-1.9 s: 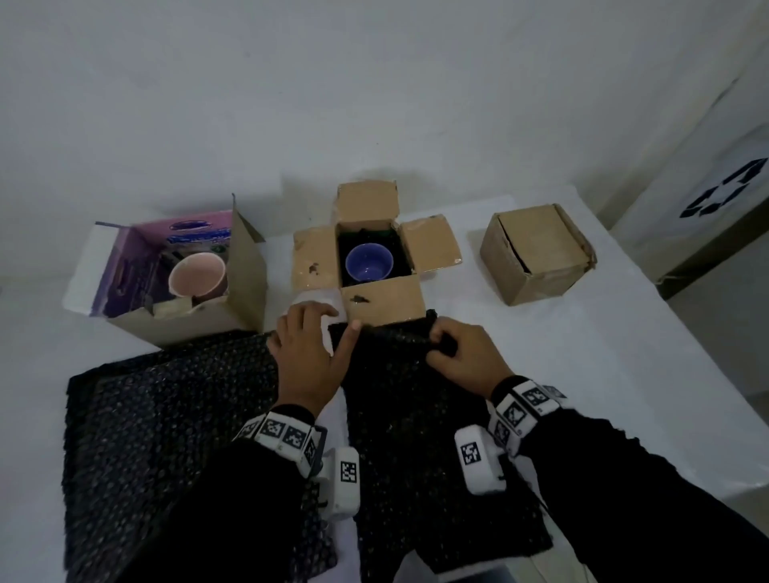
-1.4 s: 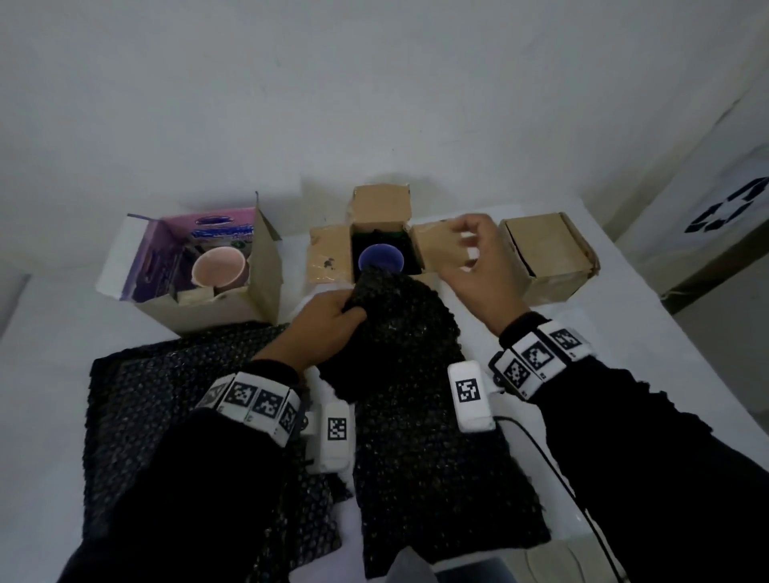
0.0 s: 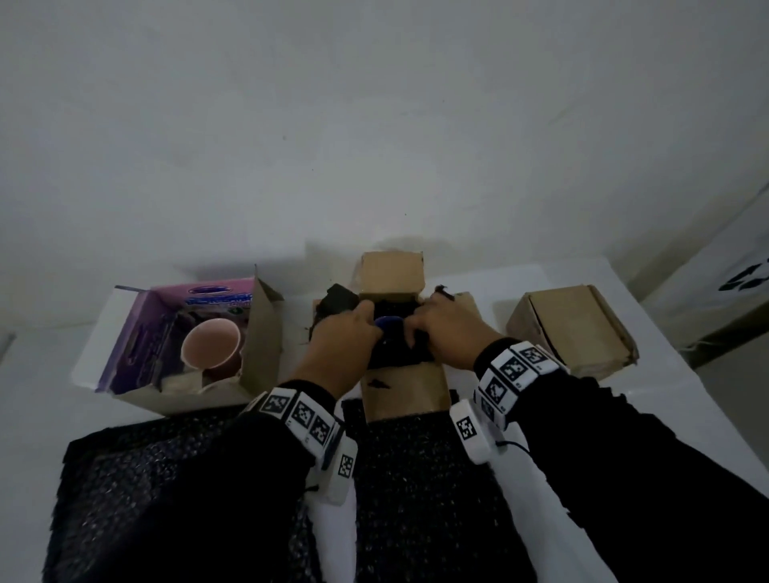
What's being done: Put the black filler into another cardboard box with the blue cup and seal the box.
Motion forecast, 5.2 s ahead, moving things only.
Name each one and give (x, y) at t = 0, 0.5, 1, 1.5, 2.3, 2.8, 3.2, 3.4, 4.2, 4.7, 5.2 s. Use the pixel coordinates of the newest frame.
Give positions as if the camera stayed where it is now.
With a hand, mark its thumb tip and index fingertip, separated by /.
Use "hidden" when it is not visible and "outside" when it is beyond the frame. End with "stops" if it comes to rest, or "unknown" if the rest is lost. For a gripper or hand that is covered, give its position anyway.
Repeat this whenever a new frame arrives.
black bubble wrap sheet: (382, 331) (384, 321) (377, 332) (373, 335) (381, 339) (377, 339) (390, 343) (386, 350) (400, 358) (400, 365) (400, 364)
left hand: (369, 340)/(374, 337) (381, 359)/(362, 331) (358, 351)/(356, 319) (357, 347)/(356, 313) (361, 349)/(350, 327) (363, 350)/(364, 336) (386, 391)/(367, 373) (392, 384)/(369, 376) (382, 384)/(384, 365) (372, 391)/(375, 384) (383, 377)/(377, 365)
right hand: (425, 342)/(410, 344) (405, 354)/(396, 332) (384, 340)/(358, 330) (366, 339)/(363, 331) (378, 330)/(358, 327) (376, 335)/(385, 337) (375, 359)/(406, 372) (396, 356)/(411, 354) (395, 382)/(405, 355) (407, 380)/(420, 378) (400, 386)/(419, 371)

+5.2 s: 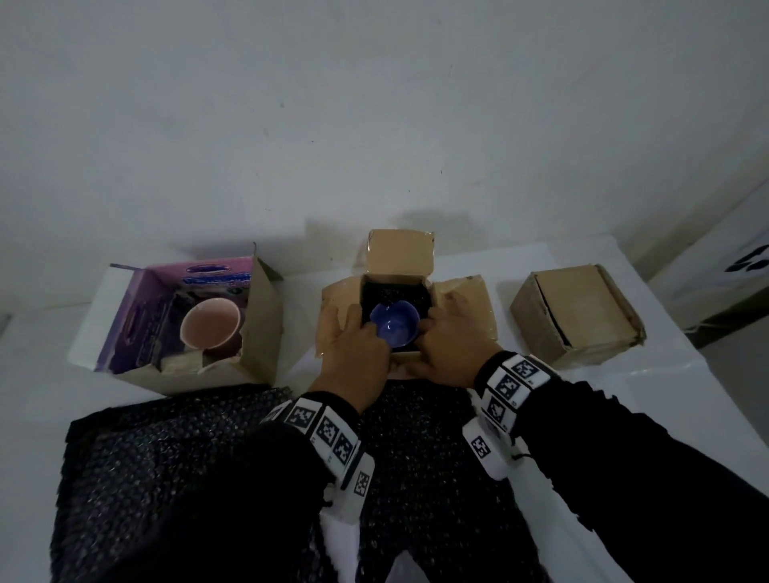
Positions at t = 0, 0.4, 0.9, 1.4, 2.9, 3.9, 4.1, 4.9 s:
small brown cardboard box with taped flap: (398, 313) (398, 312) (396, 310) (401, 315) (407, 359) stops
black bubble wrap sheet: (402, 345) (411, 334) (396, 332) (421, 323) hidden hidden hidden hidden
black bubble wrap sheet: (439, 483) (439, 483) (439, 483) (439, 483) (417, 360) (400, 282) (402, 278) (394, 253)
left hand: (386, 358)/(380, 346) (384, 345)/(370, 325) (385, 346)/(366, 328) (392, 364)/(386, 341) (372, 278)/(380, 262) (391, 333)/(364, 294) (378, 321)/(368, 304) (378, 333)/(371, 324)
right hand: (403, 366)/(422, 352) (395, 358)/(426, 327) (385, 331)/(398, 301) (458, 383)/(479, 350) (417, 341)/(425, 297) (436, 273)/(455, 259) (414, 295)/(436, 300) (425, 331)/(423, 320)

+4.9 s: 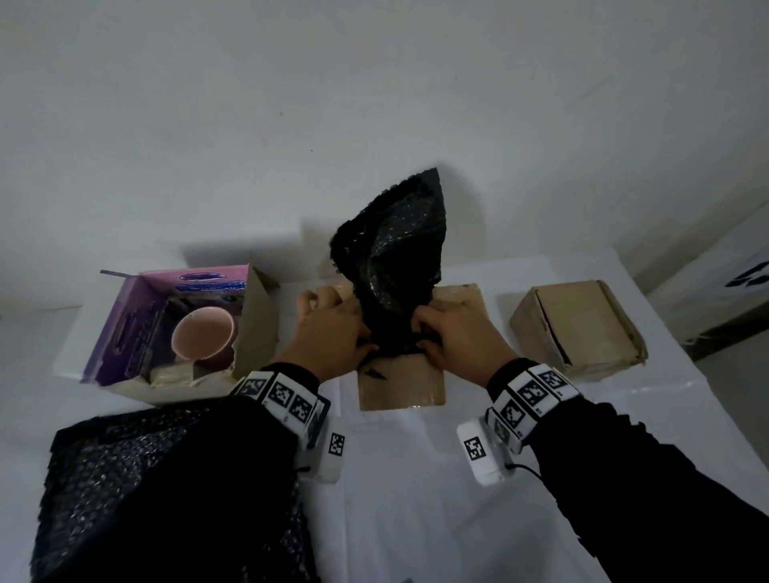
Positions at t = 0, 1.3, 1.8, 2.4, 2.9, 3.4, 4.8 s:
black bubble wrap sheet: (393, 264) (402, 293) (397, 299) (386, 327) (399, 320) (393, 336) (393, 351)
left hand: (374, 347)/(367, 336) (397, 368)/(376, 358) (387, 359)/(378, 321) (385, 358)/(382, 313) (379, 313)/(376, 277) (372, 329)/(377, 328) (376, 334)/(377, 330)
right hand: (422, 346)/(421, 334) (421, 336)/(429, 326) (415, 343)/(411, 332) (410, 320)/(405, 295) (415, 298)/(426, 285) (409, 323)/(401, 313) (405, 330)/(405, 324)

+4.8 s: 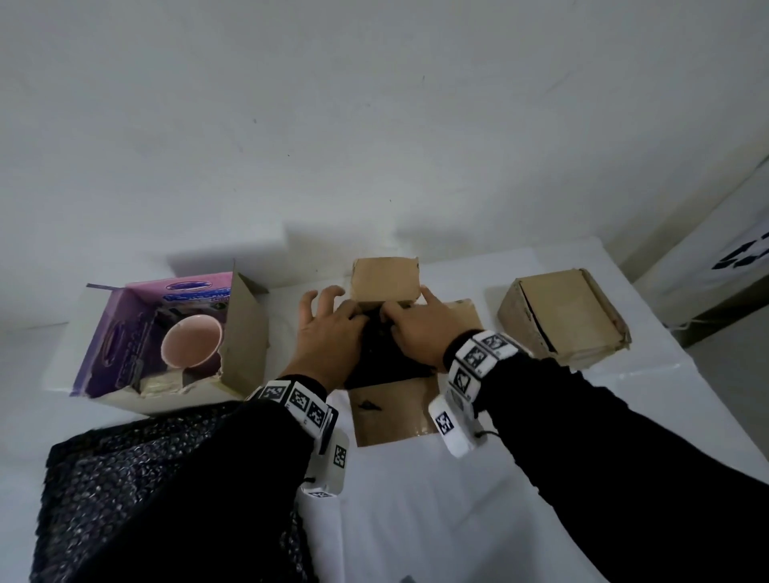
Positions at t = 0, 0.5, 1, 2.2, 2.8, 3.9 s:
black bubble wrap sheet: (382, 349) (381, 349) (384, 347) (390, 384) hidden hidden
left hand: (363, 333)/(365, 329) (386, 378)/(372, 324) (365, 370)/(356, 333) (365, 373)/(362, 338) (376, 371)/(348, 339) (364, 361)/(349, 341)
right hand: (391, 327)/(392, 321) (387, 376)/(380, 314) (417, 353)/(407, 329) (416, 372)/(409, 357) (414, 361)/(424, 327) (380, 340)/(377, 337)

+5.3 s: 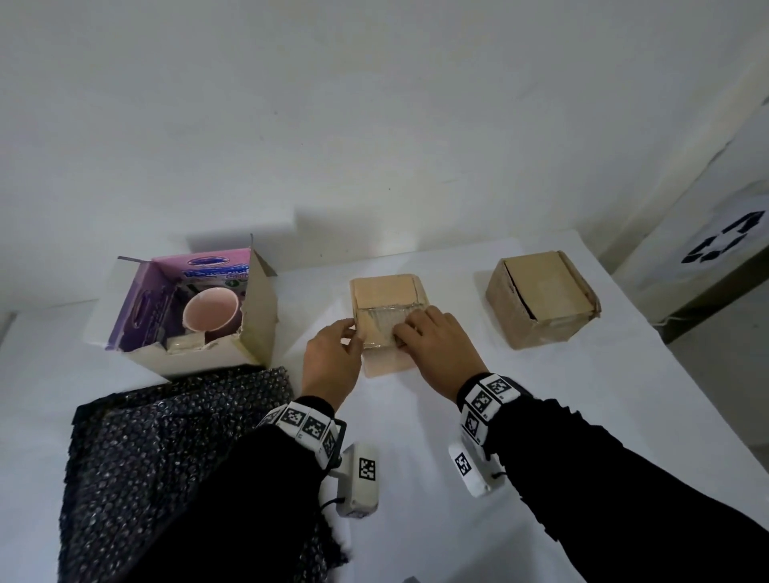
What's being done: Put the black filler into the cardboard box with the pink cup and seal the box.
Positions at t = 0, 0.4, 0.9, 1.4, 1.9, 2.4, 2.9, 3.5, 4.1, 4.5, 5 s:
black bubble wrap sheet: (180, 457) (180, 457) (205, 523) (159, 507) (92, 464) (94, 316) (154, 273) (183, 279) (184, 282) (160, 297) (160, 297)
black bubble wrap sheet: hidden hidden hidden hidden (232, 461) (232, 461) (232, 461) (232, 461) (232, 461) (232, 461) (219, 489)
left hand: (360, 331)/(355, 320) (312, 389)/(314, 375) (185, 534)/(125, 493) (125, 463)/(125, 469) (124, 447)/(140, 379) (58, 296)/(71, 287) (134, 280)/(157, 267) (176, 304)/(178, 305) (181, 295)/(181, 304) (154, 335)/(168, 327) (151, 455)/(137, 397)
right hand: (414, 346)/(405, 340) (362, 367)/(358, 359) (248, 499)/(251, 452) (189, 441)/(215, 438) (150, 418)/(141, 377) (159, 274)/(163, 253) (205, 266)/(194, 262) (214, 272)/(216, 262) (217, 294)/(215, 274) (166, 322)/(156, 316) (223, 441)/(227, 416)

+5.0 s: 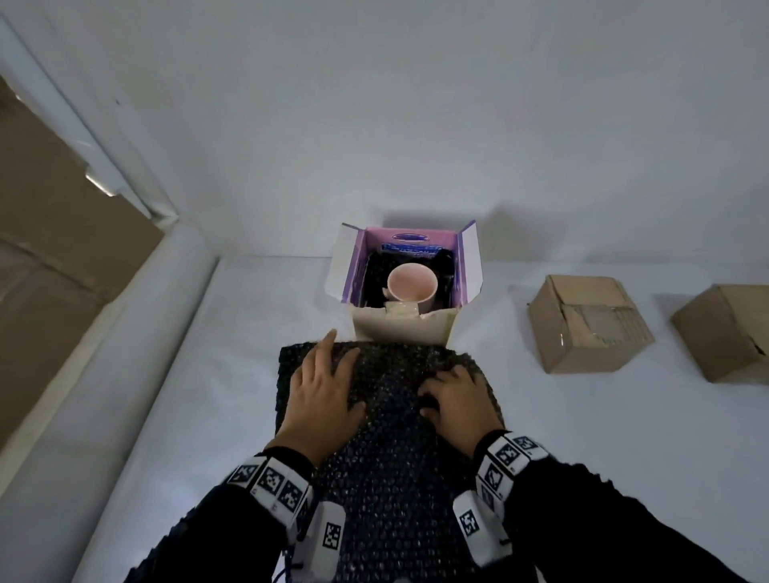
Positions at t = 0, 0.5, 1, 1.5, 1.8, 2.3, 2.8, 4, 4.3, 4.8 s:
black bubble wrap sheet: (390, 451) (391, 413) (421, 358) (413, 379) (432, 336) (403, 259) (382, 265) (384, 289) stops
left hand: (366, 405)/(354, 350) (355, 368)/(355, 375) (364, 355)/(365, 345) (401, 328)/(412, 323) (397, 341)/(416, 308) (371, 220)/(379, 199) (361, 281)/(363, 270) (372, 283)/(380, 251) (378, 285)/(382, 263) (374, 282)/(368, 287)
right hand: (417, 407)/(417, 384) (414, 356)/(427, 287) (472, 303)/(467, 262) (442, 386)/(435, 366) (446, 311)/(423, 295) (410, 237)/(414, 233) (380, 286)/(384, 295) (393, 279)/(379, 277) (377, 295)/(396, 302) (367, 312)/(391, 335)

